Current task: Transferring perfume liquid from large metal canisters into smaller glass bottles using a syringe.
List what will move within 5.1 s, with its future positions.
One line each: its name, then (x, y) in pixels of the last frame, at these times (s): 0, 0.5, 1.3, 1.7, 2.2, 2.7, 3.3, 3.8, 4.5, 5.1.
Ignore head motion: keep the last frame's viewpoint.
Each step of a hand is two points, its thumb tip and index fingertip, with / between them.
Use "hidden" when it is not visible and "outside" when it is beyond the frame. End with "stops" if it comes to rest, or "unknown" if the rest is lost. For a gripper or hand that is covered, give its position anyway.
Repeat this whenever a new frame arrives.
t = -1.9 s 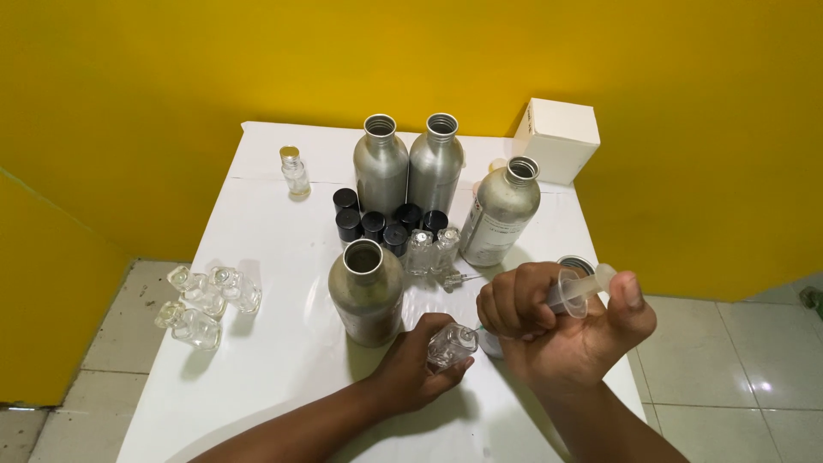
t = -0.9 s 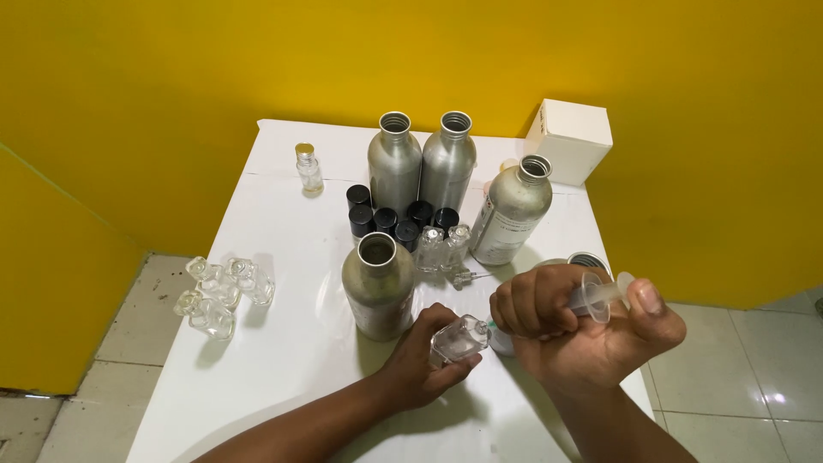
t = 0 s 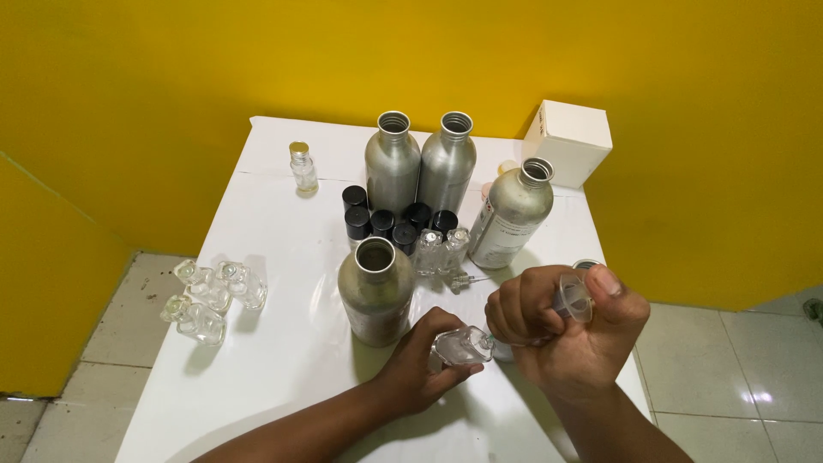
plastic syringe with green needle hub: (556, 305) (764, 328) (606, 244) (605, 234) (615, 224) (621, 230) (623, 234) (701, 230) (752, 394) (612, 302)
right hand: (604, 276)/(568, 330) outside/(788, 308) (633, 200)/(625, 196) (622, 203)/(580, 199) (635, 184)/(595, 178) (648, 181)/(607, 171) (659, 187)/(611, 172) (749, 215)/(740, 156) (684, 387)/(751, 421) (729, 302)/(617, 335)

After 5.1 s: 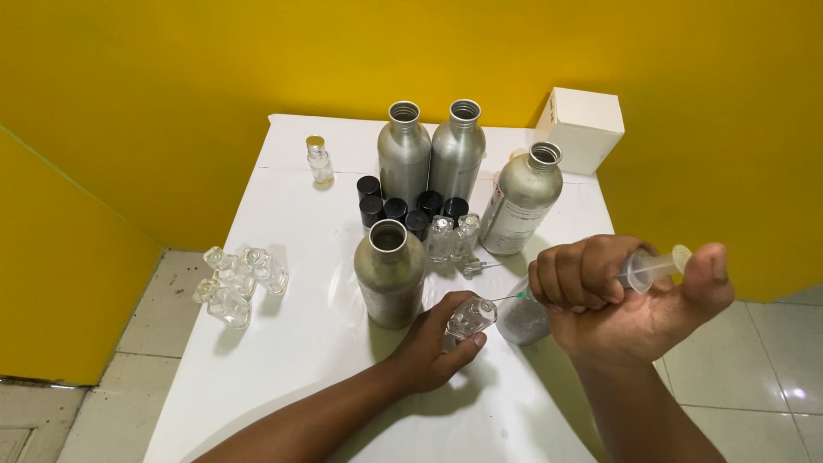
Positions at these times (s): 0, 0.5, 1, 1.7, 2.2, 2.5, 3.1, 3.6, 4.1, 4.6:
plastic syringe with green needle hub: (617, 274) (561, 300) (448, 408) (441, 421) (441, 415) (442, 416) (447, 417) (449, 407) (517, 382) (715, 232)
small clear glass perfume bottle: (468, 322) (469, 325) (461, 352) (467, 352) (464, 345) (465, 347) (466, 349) (466, 346) (471, 338) (465, 327)
left hand: (477, 341)/(479, 304) (480, 346)/(480, 308) (479, 356)/(494, 333) (489, 356)/(493, 322) (481, 346)/(480, 316) (482, 349)/(482, 324) (481, 349)/(484, 323) (476, 350)/(493, 322) (481, 364)/(485, 326) (486, 346)/(471, 320)
right hand: (727, 267)/(623, 308) (601, 282)/(548, 327) (404, 444)/(430, 448) (401, 447)/(424, 457) (404, 442)/(426, 451) (403, 440)/(434, 455) (402, 449)/(421, 455) (407, 440)/(430, 448) (512, 405)/(508, 397) (776, 230)/(751, 186)

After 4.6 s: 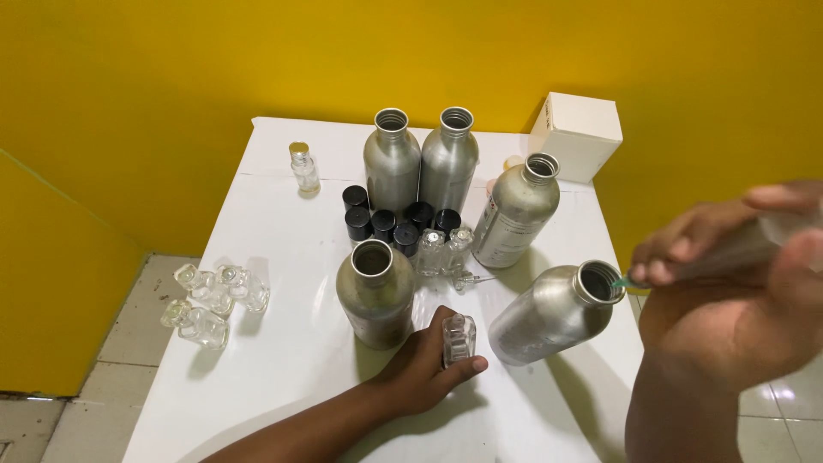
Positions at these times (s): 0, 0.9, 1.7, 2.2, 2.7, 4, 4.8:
plastic syringe with green needle hub: (727, 252) (622, 227) (667, 226) (741, 248) (695, 348) (564, 290) (747, 320)
small clear glass perfume bottle: (458, 341) (462, 347) (461, 347) (461, 348) (461, 346) (464, 352) (465, 358)
left hand: (480, 362)/(464, 333) (483, 367)/(469, 340) (482, 367)/(467, 337) (480, 363)/(464, 338) (474, 368)/(464, 340) (478, 375)/(469, 343) (479, 381)/(476, 353)
right hand: (798, 252)/(767, 201) (638, 187)/(608, 182) (724, 188)/(670, 167) (803, 231)/(798, 216) outside/(678, 376) (625, 268)/(570, 322) outside/(749, 328)

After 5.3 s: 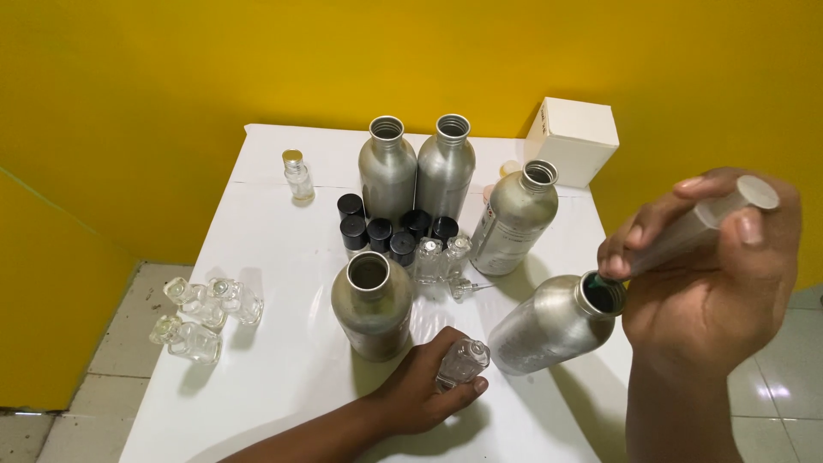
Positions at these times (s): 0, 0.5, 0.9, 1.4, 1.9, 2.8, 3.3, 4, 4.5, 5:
plastic syringe with green needle hub: (682, 233) (614, 239) (612, 242) (616, 246) (662, 238) (762, 322) (780, 315) (790, 322) (794, 329) (652, 370)
right hand: (742, 216)/(709, 191) (629, 203)/(601, 201) (627, 201)/(596, 193) (633, 202)/(601, 193) (699, 200)/(653, 190) outside/(802, 331) outside outside outside outside/(659, 373)

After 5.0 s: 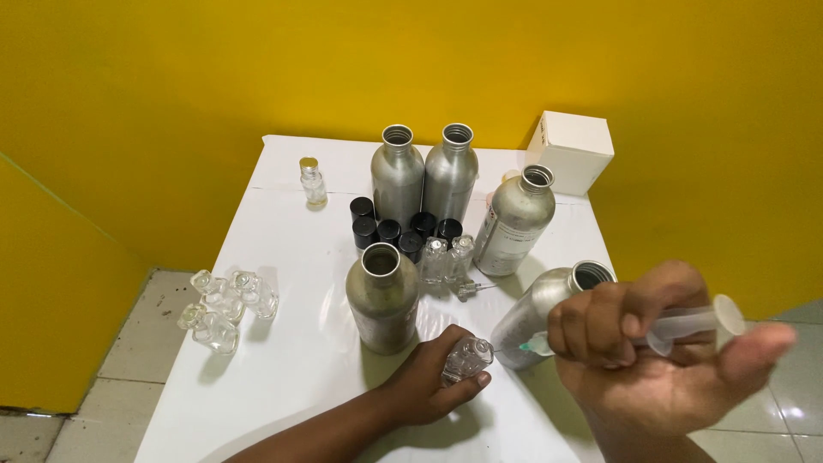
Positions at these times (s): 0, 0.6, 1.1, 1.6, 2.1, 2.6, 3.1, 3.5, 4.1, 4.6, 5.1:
plastic syringe with green needle hub: (637, 333) (551, 270) (474, 266) (475, 271) (500, 260) (498, 271) (504, 273) (502, 275) (738, 267) (659, 221) (609, 240)
small clear glass perfume bottle: (467, 360) (463, 358) (452, 350) stops
left hand: (481, 381)/(477, 354) (479, 380)/(468, 339) (471, 370)/(451, 327) (474, 371)/(455, 330) (473, 369)/(469, 341) (475, 368)/(459, 333) stops
right hand: (782, 345)/(644, 340) (549, 283)/(597, 200) (456, 305)/(484, 207) (458, 326)/(484, 212) (467, 311)/(529, 209) (472, 304)/(521, 220) (477, 303)/(530, 226) (479, 303)/(529, 230) (784, 296)/(733, 268) (725, 193)/(685, 174) (637, 203)/(631, 190)

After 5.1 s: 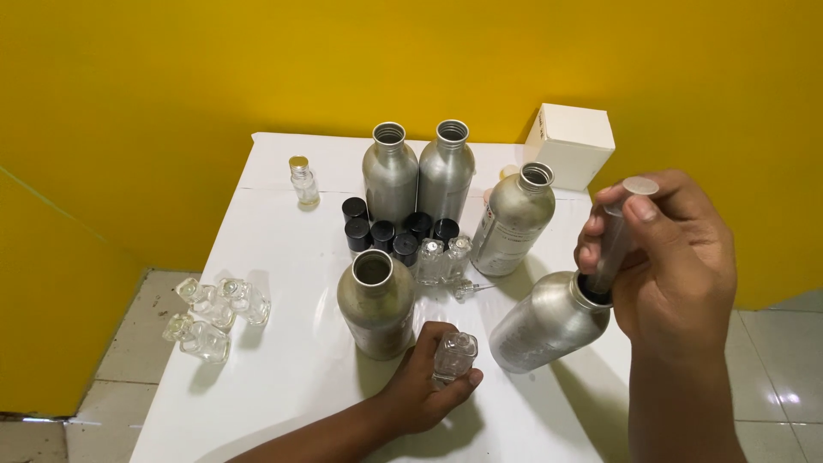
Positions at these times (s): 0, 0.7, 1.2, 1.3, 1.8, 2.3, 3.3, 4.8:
plastic syringe with green needle hub: (613, 243) (596, 241) (612, 237) (616, 239) (652, 237) (717, 256) (600, 318) (461, 449)
left hand: (473, 376)/(458, 340) (472, 374)/(457, 340) (473, 377)/(459, 341) (473, 378)/(460, 342) (472, 377)/(459, 341) (472, 374)/(458, 338) (474, 378)/(469, 344) (463, 372)/(479, 337)
right hand: (643, 204)/(636, 190) (600, 202)/(581, 201) (622, 200)/(598, 192) (630, 201)/(606, 191) (686, 205)/(657, 187) (818, 251)/(778, 193) (713, 324)/(596, 347) outside

